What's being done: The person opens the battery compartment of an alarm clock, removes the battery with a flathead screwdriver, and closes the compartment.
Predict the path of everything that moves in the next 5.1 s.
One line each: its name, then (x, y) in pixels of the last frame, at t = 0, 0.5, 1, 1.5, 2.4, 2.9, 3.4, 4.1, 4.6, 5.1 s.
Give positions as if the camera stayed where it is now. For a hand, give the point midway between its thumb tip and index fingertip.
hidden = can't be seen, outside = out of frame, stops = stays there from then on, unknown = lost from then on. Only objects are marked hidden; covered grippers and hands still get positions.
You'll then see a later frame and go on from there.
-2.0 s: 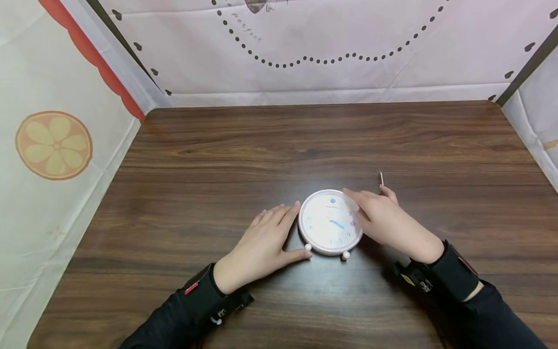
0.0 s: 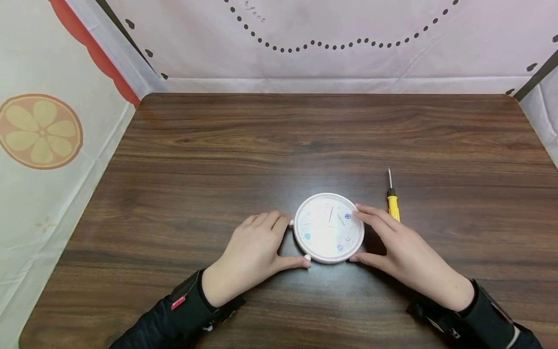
left hand: (288, 242) (287, 233) (286, 233) (278, 234) (273, 222) (278, 227) (281, 227) (299, 233) stops
right hand: (342, 237) (346, 234) (347, 223) (347, 223) (336, 217) stops

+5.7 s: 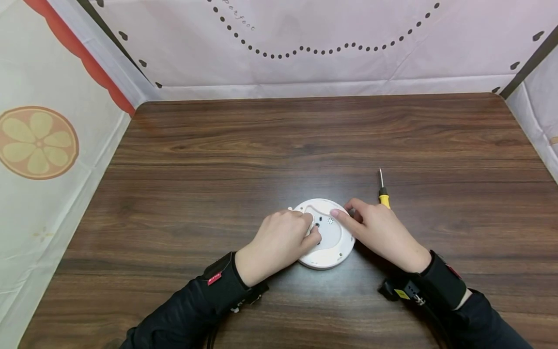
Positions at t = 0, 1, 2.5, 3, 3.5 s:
white battery cover: hidden hidden hidden (298, 201) (267, 183)
left hand: (295, 233) (298, 235) (291, 234) (277, 214) (250, 192)

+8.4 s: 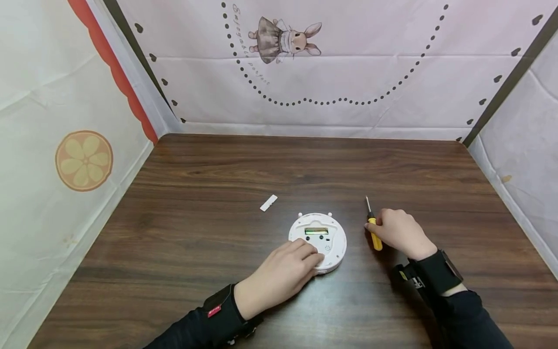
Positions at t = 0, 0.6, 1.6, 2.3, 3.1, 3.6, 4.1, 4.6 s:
yellow-handled screwdriver: (372, 222) (363, 212) (339, 221) (335, 220) (356, 224) (361, 228) (359, 229) (356, 222)
right hand: (363, 231) (353, 218) (333, 221) (329, 220) (343, 228) (347, 230) (345, 230) (343, 226)

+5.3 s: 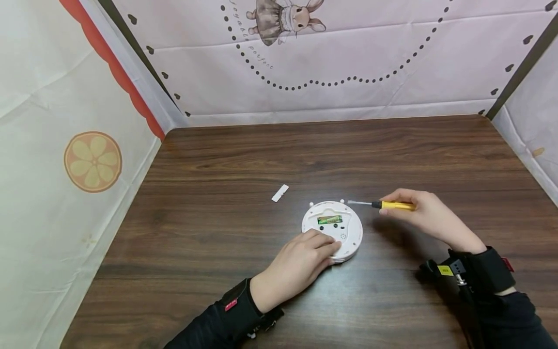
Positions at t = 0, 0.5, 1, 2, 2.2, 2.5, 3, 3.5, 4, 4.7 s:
yellow-handled screwdriver: (383, 205) (406, 180) (405, 187) (399, 203) (399, 204) (401, 205) (401, 210) stops
right hand: (369, 207) (396, 182) (395, 187) (390, 209) (389, 208) (388, 208) (383, 197) (335, 216) (329, 220) (325, 218)

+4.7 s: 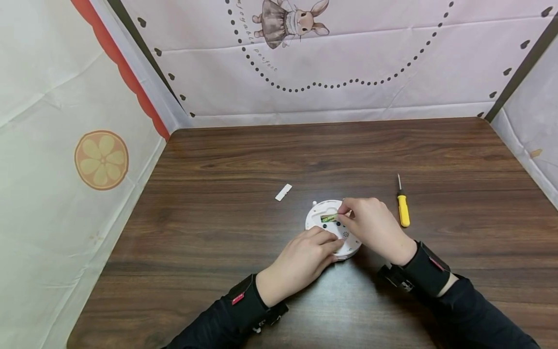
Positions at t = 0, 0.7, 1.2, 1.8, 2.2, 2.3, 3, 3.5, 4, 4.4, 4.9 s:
green battery: (332, 217) (333, 216) (350, 192) (362, 181) (362, 184) stops
right hand: (328, 216) (327, 211) (345, 188) (357, 177) (357, 178) (358, 178) (357, 186) (357, 186) (356, 185) (354, 192) (351, 217)

